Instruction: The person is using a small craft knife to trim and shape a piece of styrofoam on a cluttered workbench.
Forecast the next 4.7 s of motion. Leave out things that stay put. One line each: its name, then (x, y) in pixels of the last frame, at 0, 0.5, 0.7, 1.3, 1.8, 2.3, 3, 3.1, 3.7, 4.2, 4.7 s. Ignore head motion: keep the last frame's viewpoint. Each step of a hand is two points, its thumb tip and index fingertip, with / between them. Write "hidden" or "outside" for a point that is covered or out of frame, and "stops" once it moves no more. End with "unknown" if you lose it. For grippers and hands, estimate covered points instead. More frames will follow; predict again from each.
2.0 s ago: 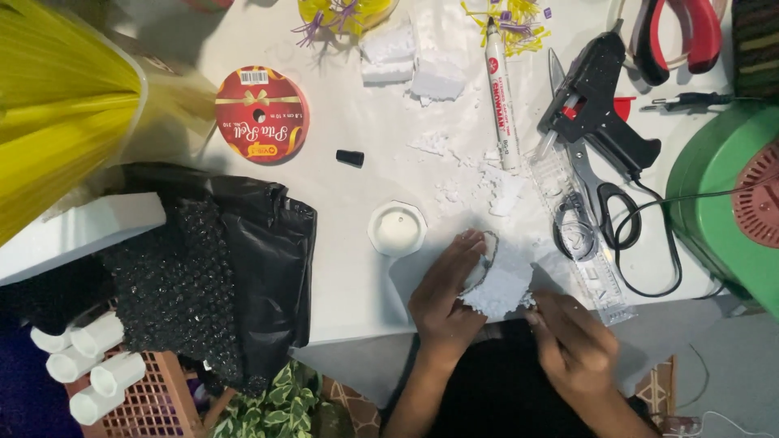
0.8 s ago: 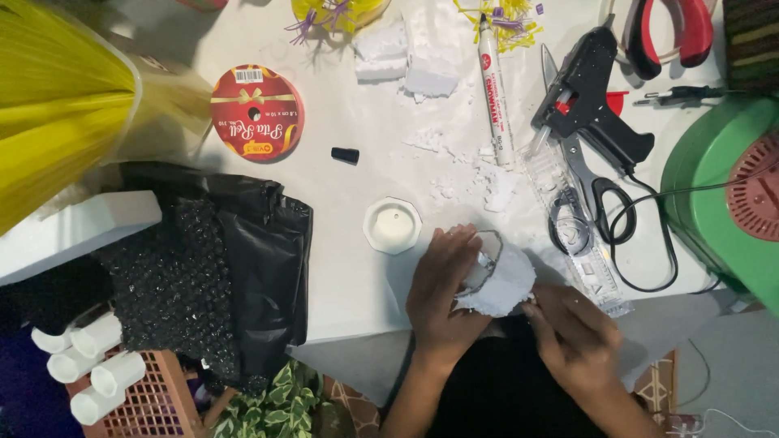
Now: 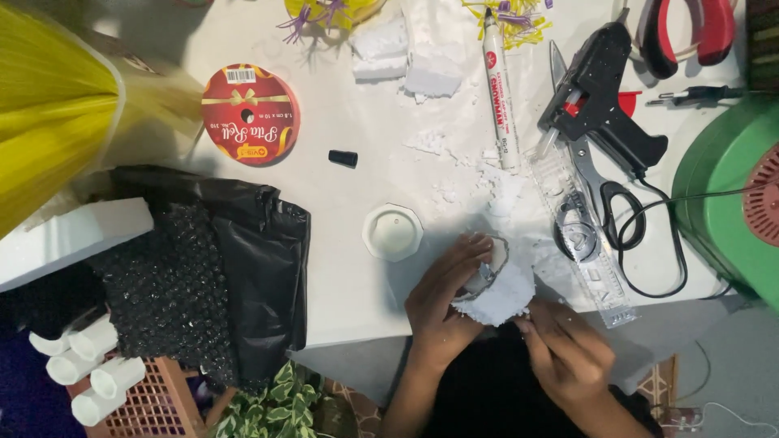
left hand: (503, 293)/(489, 260) (498, 289)/(487, 255) (507, 299)/(489, 257) (502, 290)/(485, 263) (506, 293)/(484, 256) (502, 288)/(484, 259) (509, 304)/(470, 261) (521, 304)/(488, 262) (505, 293)/(487, 253) (501, 281)/(481, 254) (505, 282)/(482, 254)
right hand: (523, 317)/(528, 311) (528, 324)/(529, 313) (529, 324)/(531, 316) (529, 315)/(531, 309) (532, 318)/(536, 309) (535, 307)/(538, 305) (533, 312)/(537, 309) (531, 315)/(537, 310) (522, 324)/(526, 314) (523, 319)/(524, 308) (528, 313)/(530, 302)

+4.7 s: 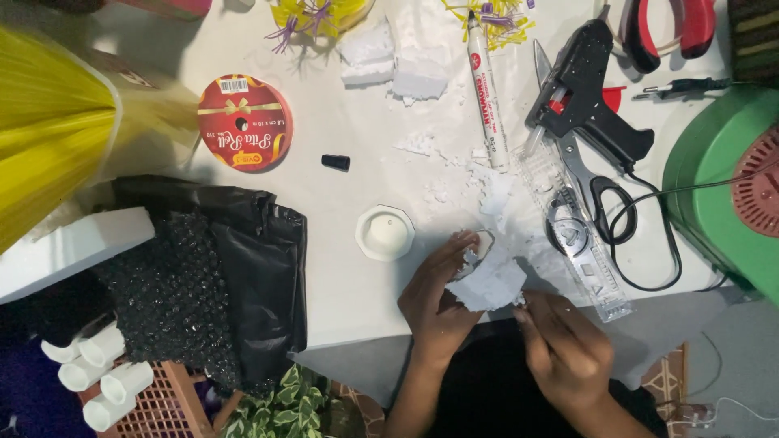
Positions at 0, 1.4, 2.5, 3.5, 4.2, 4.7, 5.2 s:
small craft knife: (520, 302) (524, 300) (524, 296) (527, 287) (529, 282) (531, 290) (549, 264)
left hand: (497, 278)/(473, 251) (507, 283)/(481, 250) (489, 277)/(471, 246) (495, 273)/(473, 247) (498, 274)/(468, 247) (493, 267)/(467, 244) (490, 259)/(454, 239)
right hand: (522, 309)/(524, 298) (525, 306)/(531, 298) (527, 305)/(530, 296) (531, 299)/(532, 283) (534, 296)/(532, 280) (535, 304)/(541, 286) (561, 292)/(562, 274)

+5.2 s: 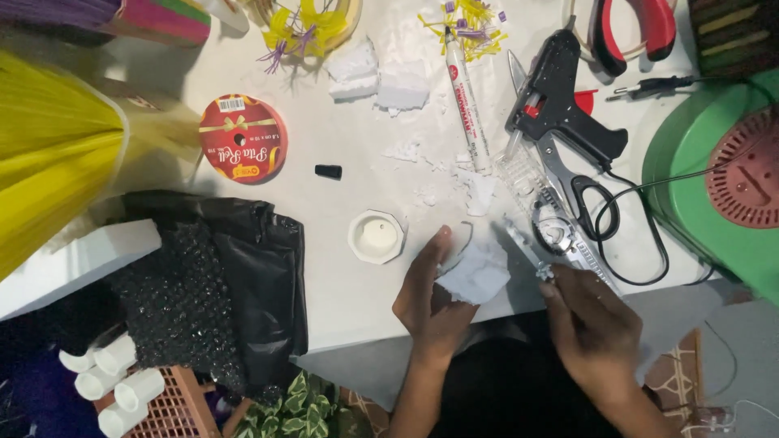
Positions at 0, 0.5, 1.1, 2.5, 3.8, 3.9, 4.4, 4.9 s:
round white styrofoam block: (471, 265) (466, 241) (483, 253) (385, 315) (454, 266) (457, 260) (462, 261) (469, 266)
small craft knife: (537, 263) (580, 239) (552, 223) (582, 245) (556, 260) (540, 274) (499, 294) (498, 288)
left hand: (478, 260)/(441, 241) (470, 266)/(461, 253) (483, 266)/(478, 267) (411, 335)/(366, 287) (461, 291)/(461, 248) (460, 281)/(456, 251) (476, 277)/(454, 243) (486, 286)/(460, 246)
right hand: (549, 289)/(550, 272) (525, 253)/(528, 228) (492, 291)/(497, 214) (517, 274)/(539, 207) (577, 292)/(545, 282) (554, 307)/(530, 283) (513, 323)/(494, 304) (511, 317)/(498, 291)

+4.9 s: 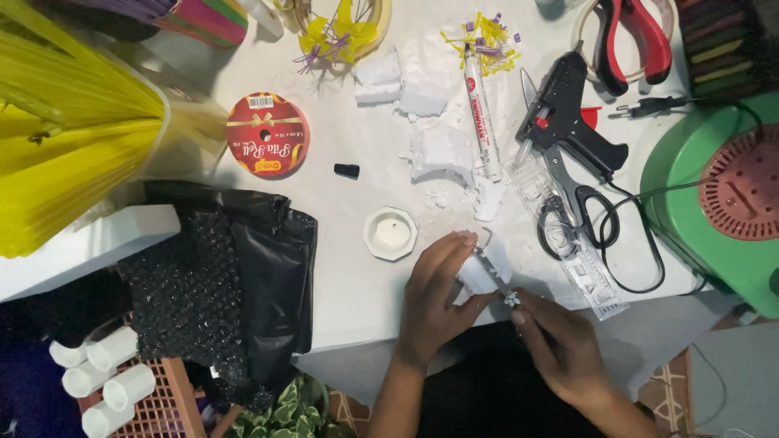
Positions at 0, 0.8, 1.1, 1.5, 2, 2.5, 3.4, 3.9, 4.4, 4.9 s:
small craft knife: (505, 291) (502, 300) (503, 306) (506, 310) (508, 306) (505, 303) (504, 295) (504, 302) (504, 290) (493, 300)
left hand: (496, 286)/(473, 246) (492, 288)/(475, 253) (492, 289)/(473, 255) (492, 290)/(479, 263) (490, 294)/(479, 267) (490, 285)/(468, 254) (487, 288)/(469, 258) (488, 280)/(465, 257) (485, 278)/(463, 251) (477, 280)/(456, 246)
right hand: (518, 319)/(505, 294) (515, 330)/(509, 307) (513, 332)/(512, 310) (513, 330)/(509, 315) (515, 327)/(506, 308) (511, 325)/(504, 308) (509, 312)/(496, 312) (508, 322)/(501, 307) (511, 311)/(502, 286) (499, 322)/(492, 299)

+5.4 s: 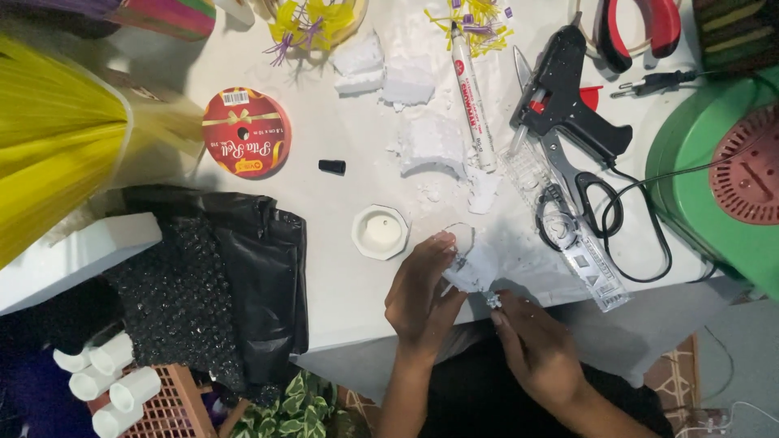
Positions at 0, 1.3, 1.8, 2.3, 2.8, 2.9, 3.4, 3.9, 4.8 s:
left hand: (468, 271)/(450, 254) (473, 266)/(444, 247) (466, 263)/(448, 252) (468, 265)/(454, 239) (466, 264)/(449, 242) (467, 261)/(449, 246) (472, 261)/(452, 250) (466, 265)/(452, 249) (470, 258)/(456, 239)
right hand: (499, 320)/(492, 303) (501, 308)/(493, 292) (498, 307)/(495, 283) (495, 310)/(497, 290) (499, 312)/(498, 287) (497, 308)/(497, 285) (500, 315)/(498, 292) (499, 307)/(494, 285) (493, 317)/(494, 293)

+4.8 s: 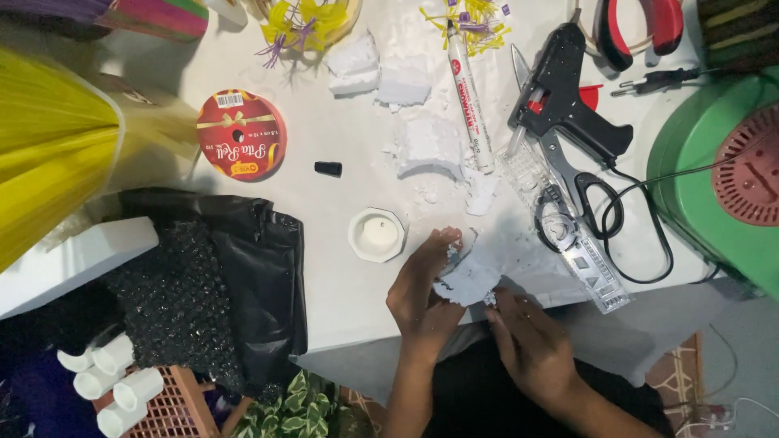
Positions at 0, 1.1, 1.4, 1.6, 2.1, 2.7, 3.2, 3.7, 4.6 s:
right hand: (492, 318)/(493, 294) (494, 315)/(494, 296) (497, 318)/(490, 297) (498, 312)/(488, 302) (496, 315)/(500, 292) (491, 323)/(490, 304) (491, 319)/(485, 314) (493, 309)/(486, 298) (496, 309)/(489, 282)

